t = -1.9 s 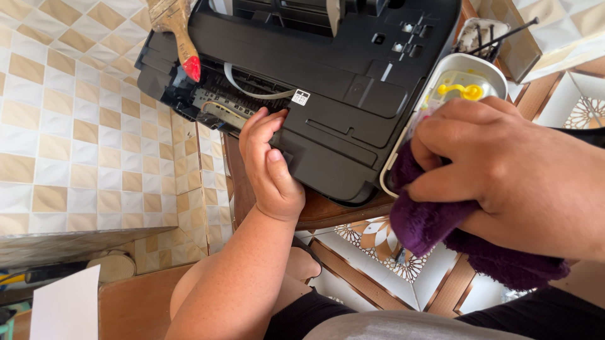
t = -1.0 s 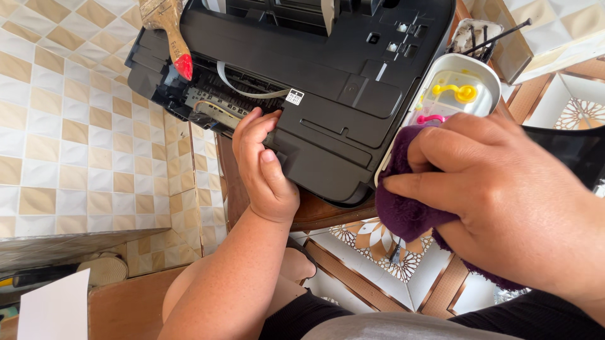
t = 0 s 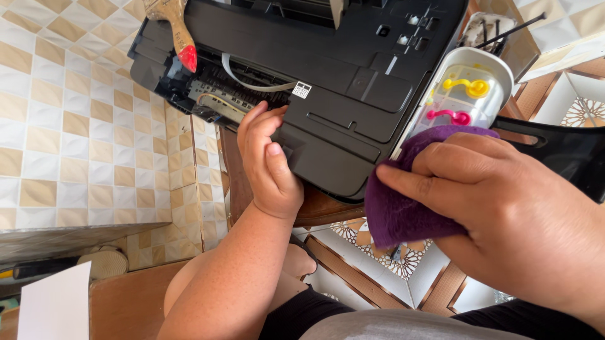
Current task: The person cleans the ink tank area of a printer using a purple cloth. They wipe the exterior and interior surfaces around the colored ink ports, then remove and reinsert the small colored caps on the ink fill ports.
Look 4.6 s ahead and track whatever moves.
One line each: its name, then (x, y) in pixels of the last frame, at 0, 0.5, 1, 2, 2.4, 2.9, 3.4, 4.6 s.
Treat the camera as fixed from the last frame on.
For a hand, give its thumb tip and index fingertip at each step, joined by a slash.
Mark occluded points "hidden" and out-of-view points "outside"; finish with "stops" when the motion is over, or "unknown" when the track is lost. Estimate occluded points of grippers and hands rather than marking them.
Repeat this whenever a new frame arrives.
purple cloth: (411, 206) (472, 204) (422, 169) (426, 170) (429, 162) (455, 186) (426, 164) (433, 159)
right hand: (443, 232)/(386, 177) (480, 200)/(461, 184) (452, 215)/(407, 184) (456, 231)/(398, 188) (443, 230)/(392, 182) (478, 197)/(445, 183) (442, 221)/(408, 191) (446, 192)/(411, 165)

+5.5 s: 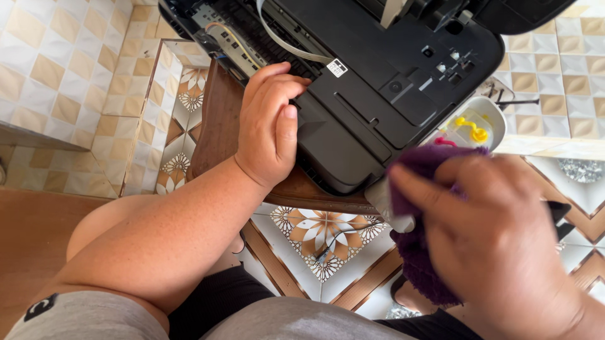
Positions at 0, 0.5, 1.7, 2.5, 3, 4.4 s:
purple cloth: (421, 222) (431, 230) (447, 238) (459, 243) (459, 261) (477, 273)
right hand: (441, 206)/(405, 170) (452, 194)/(413, 158) (486, 174)/(475, 138) (490, 178)/(499, 163) (454, 175)/(449, 151) (450, 175)/(452, 152)

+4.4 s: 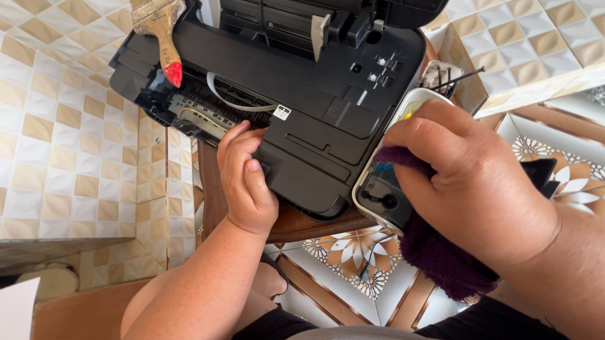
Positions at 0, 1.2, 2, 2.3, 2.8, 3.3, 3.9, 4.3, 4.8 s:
purple cloth: (442, 255) (447, 261) (451, 262) (453, 259) (433, 251) (407, 242) (394, 238) (408, 228) (407, 229)
right hand: (394, 171)/(385, 151) (380, 182)/(383, 176) (380, 185)/(379, 177) (377, 186)/(373, 178) (385, 187)/(375, 174) (378, 177)/(377, 167) (369, 179)/(371, 166) (390, 147)/(395, 132) (383, 143)/(390, 123)

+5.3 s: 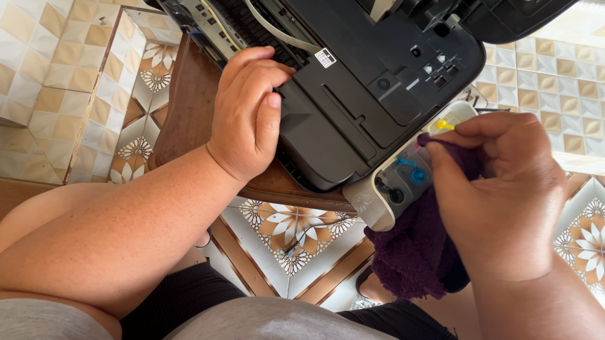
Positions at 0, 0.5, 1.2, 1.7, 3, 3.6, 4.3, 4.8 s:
purple cloth: (416, 241) (416, 241) (421, 241) (417, 244) (411, 246) (407, 257) (417, 249) (432, 243)
right hand: (427, 150)/(458, 132) (422, 155)/(454, 136) (447, 141)/(465, 131) (446, 143)/(453, 138) (433, 140)/(460, 143) (427, 146)/(435, 155) (443, 163)/(444, 151) (467, 148)/(470, 136)

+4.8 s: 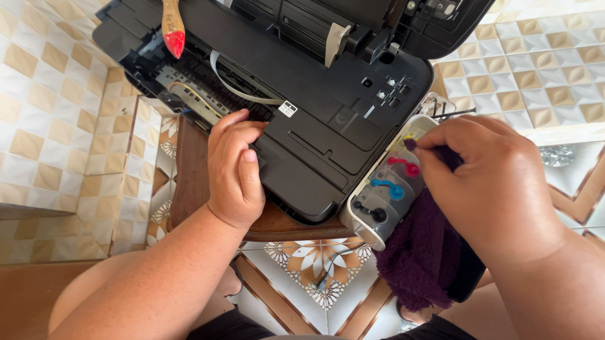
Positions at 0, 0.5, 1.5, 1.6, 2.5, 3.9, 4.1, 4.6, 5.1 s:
purple cloth: (421, 247) (417, 256) (420, 270) (422, 265) (410, 260) (415, 241) stops
left hand: (250, 148)/(265, 133) (251, 148)/(266, 135) (254, 153)/(267, 137) (255, 153)/(267, 136) (254, 146)/(264, 131) (254, 138)/(262, 137) stops
right hand: (427, 153)/(426, 142) (413, 155)/(416, 148) (397, 181)/(391, 170) (406, 175)/(401, 163) (391, 180)/(395, 175) (419, 163)/(408, 151) (410, 179)/(399, 163) (422, 192)/(399, 178) (419, 199)/(393, 184)

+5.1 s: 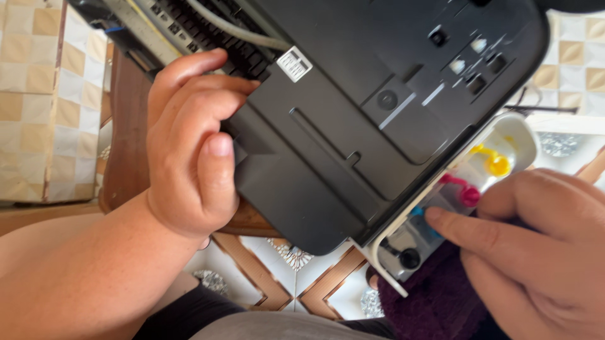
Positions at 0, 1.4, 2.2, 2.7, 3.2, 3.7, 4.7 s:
blue ink port cap: (419, 212) hidden (444, 222) (442, 222) (438, 224) (429, 218) (434, 222)
right hand: (465, 242)/(434, 215) (431, 209)/(441, 201) (461, 217)/(460, 200) (459, 221)/(462, 200) (449, 225)/(458, 204) (434, 222)/(446, 201) (440, 219)/(440, 202)

